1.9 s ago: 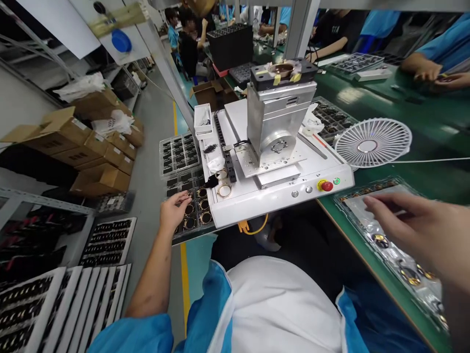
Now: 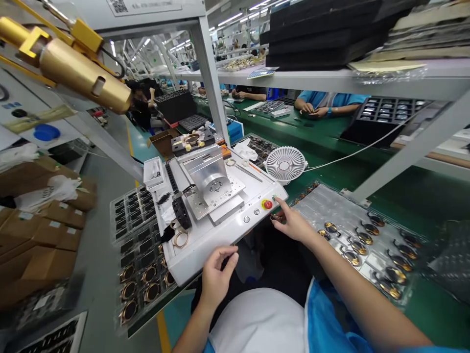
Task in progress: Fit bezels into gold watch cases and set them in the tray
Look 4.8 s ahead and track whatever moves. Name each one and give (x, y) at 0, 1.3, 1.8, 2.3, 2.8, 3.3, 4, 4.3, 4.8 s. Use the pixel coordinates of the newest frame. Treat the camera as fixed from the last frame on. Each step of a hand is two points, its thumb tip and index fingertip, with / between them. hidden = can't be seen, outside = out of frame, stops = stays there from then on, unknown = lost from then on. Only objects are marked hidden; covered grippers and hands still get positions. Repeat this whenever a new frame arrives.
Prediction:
gold watch case: (279, 217) (251, 260) (255, 273) (250, 286) (233, 269) (236, 286) (256, 283) (248, 274) (235, 268)
black and gold bezel: hidden hidden (294, 240) (249, 245) (237, 243) (230, 248) (251, 242) (250, 245) (248, 258)
left hand: (236, 255)/(234, 252) (253, 263)/(249, 250) (260, 283)/(258, 258) (248, 304)/(249, 251) (226, 278)/(235, 247) (245, 298)/(229, 252) (265, 307)/(251, 258) (252, 285)/(254, 257) (237, 283)/(231, 257)
right hand: (275, 220)/(274, 198) (332, 229)/(334, 228) (297, 235)/(288, 234) (254, 246)/(245, 244) (244, 248)/(247, 249) (240, 213)/(248, 214) (245, 247)/(248, 245) (244, 258)/(245, 250) (242, 259)/(251, 260)

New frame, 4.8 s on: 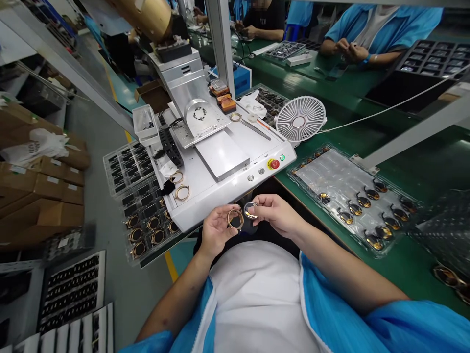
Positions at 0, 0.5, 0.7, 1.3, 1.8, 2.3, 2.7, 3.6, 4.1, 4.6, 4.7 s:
gold watch case: (235, 220) (235, 222) (237, 223) (238, 223) (241, 224) (232, 220) (237, 219) (265, 212) hidden hidden hidden
black and gold bezel: (250, 210) (237, 221) (238, 222) (239, 222) (241, 223) (232, 220) (237, 219) (265, 212) hidden hidden hidden
left hand: (238, 231)/(231, 209) (240, 236)/(229, 212) (242, 237)/(230, 212) (243, 238)/(230, 213) (245, 235)/(234, 216) (238, 232)/(224, 202) (245, 229)/(232, 200) (261, 230)/(258, 207) unknown
right hand: (245, 210)/(252, 212) (238, 226)/(247, 217) (238, 225)/(246, 217) (236, 224)/(249, 214) (233, 226)/(247, 224) (246, 157)/(252, 158) (238, 196)/(251, 198) (266, 211)/(273, 211) unknown

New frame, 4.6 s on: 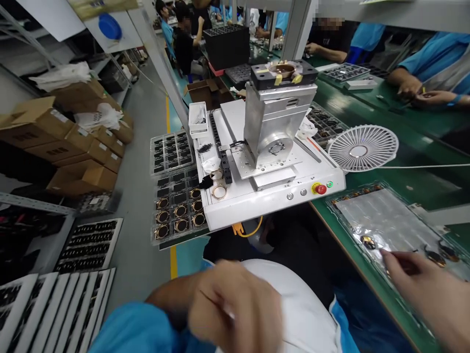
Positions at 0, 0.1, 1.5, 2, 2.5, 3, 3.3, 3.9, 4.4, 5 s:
gold watch case: (285, 69) (285, 69) (290, 37) (313, 151) (324, 207) (321, 207) (300, 237) (297, 221) (286, 231) (298, 253)
gold watch case: hidden hidden (273, 43) (283, 60) (317, 39) stops
black and gold bezel: (369, 242) (369, 242) (369, 242) (369, 242) (369, 242) (369, 242) (369, 242) (369, 242) (368, 236) (316, 227)
left hand: outside/(254, 343) (203, 256)/(218, 256) (275, 38)/(259, 62) (297, 66)/(279, 79) (307, 87)/(292, 70) (272, 229)/(274, 227) (301, 242)/(299, 226) (295, 224)/(289, 209) (286, 232)/(283, 218) (297, 264)/(301, 226)
right hand: (379, 252)/(384, 265) (366, 244)/(372, 257) (279, 58)/(284, 33) (359, 183)/(360, 177) (318, 209)/(322, 186) (310, 210)/(319, 185) (293, 252)/(305, 216) (288, 230)/(301, 214) (365, 238)/(373, 237) (316, 234)/(310, 237)

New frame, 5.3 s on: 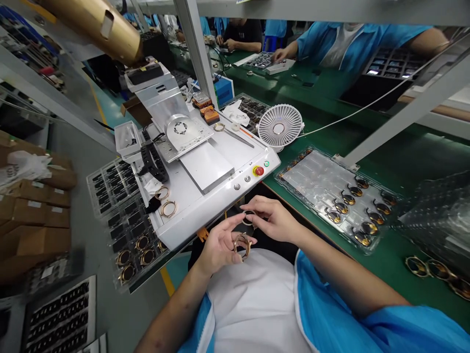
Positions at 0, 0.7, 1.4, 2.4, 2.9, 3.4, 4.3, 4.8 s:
gold watch case: (242, 246) (224, 236) (245, 241) (244, 248) (231, 231) (231, 233) (231, 232) (225, 225)
black and gold bezel: (248, 218) (230, 209) (236, 202) (234, 209) (233, 229) (232, 230) (233, 230) (226, 223)
left hand: (239, 262)/(242, 215) (218, 244)/(226, 211) (251, 253)/(241, 216) (250, 265)/(235, 215) (233, 244)/(226, 220) (235, 247)/(222, 224) (236, 247)/(222, 223) (227, 234)/(218, 215)
right hand: (248, 216)/(238, 210) (229, 162)/(235, 164) (234, 203)/(233, 205) (235, 204)/(241, 209) (228, 236)/(241, 226) (229, 235)/(236, 222) (220, 237)/(235, 230) (217, 230)/(232, 224)

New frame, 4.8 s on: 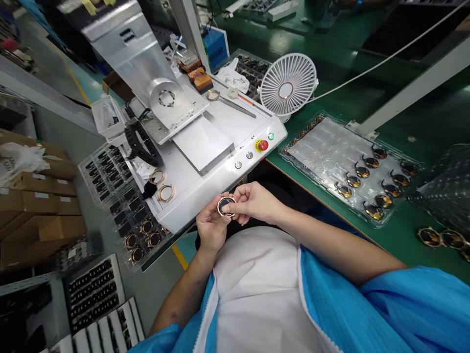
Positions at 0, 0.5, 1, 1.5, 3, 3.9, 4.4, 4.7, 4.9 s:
bunch of assembled gold watch cases: (446, 239) (446, 239) (446, 239) (446, 239) outside outside outside outside outside
left hand: (228, 217)/(218, 197) (233, 219)/(210, 192) (234, 212)/(214, 190) (238, 213)/(220, 193) (272, 209)/(265, 192) (270, 206)/(260, 193) (267, 204)/(258, 192) unknown
right hand: (217, 214)/(234, 206) (229, 139)/(241, 142) (226, 208)/(234, 209) (228, 206)/(235, 205) outside (442, 244)/(451, 238) outside unknown

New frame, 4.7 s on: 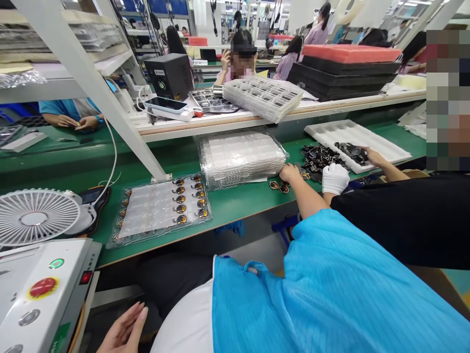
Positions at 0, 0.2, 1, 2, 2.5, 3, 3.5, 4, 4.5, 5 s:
gold watch case: hidden hidden hidden hidden hidden hidden hidden outside (108, 273) outside

